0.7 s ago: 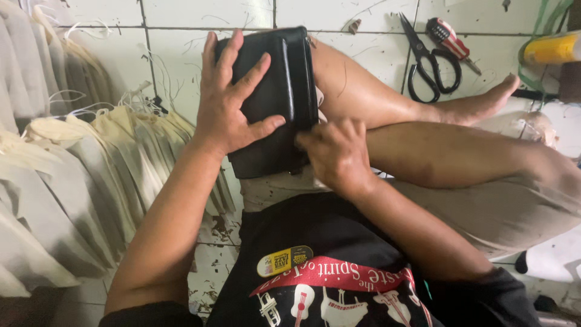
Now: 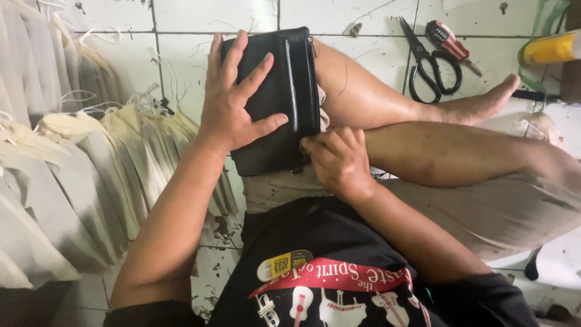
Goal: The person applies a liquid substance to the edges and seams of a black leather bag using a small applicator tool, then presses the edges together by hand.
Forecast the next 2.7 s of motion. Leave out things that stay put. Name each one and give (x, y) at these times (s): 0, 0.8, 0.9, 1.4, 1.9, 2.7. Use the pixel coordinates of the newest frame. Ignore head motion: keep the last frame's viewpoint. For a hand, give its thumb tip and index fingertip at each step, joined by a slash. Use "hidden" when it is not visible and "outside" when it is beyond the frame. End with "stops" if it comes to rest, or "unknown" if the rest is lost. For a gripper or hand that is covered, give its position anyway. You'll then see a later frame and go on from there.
small dark applicator: (303, 145) (276, 23) outside (273, 18) (277, 13) (284, 4)
right hand: (313, 149)/(303, 143) (288, 23)/(285, 31) (299, 8)/(286, 10) (290, 18)/(278, 18) (284, 44)/(280, 38) (299, 16)/(288, 11)

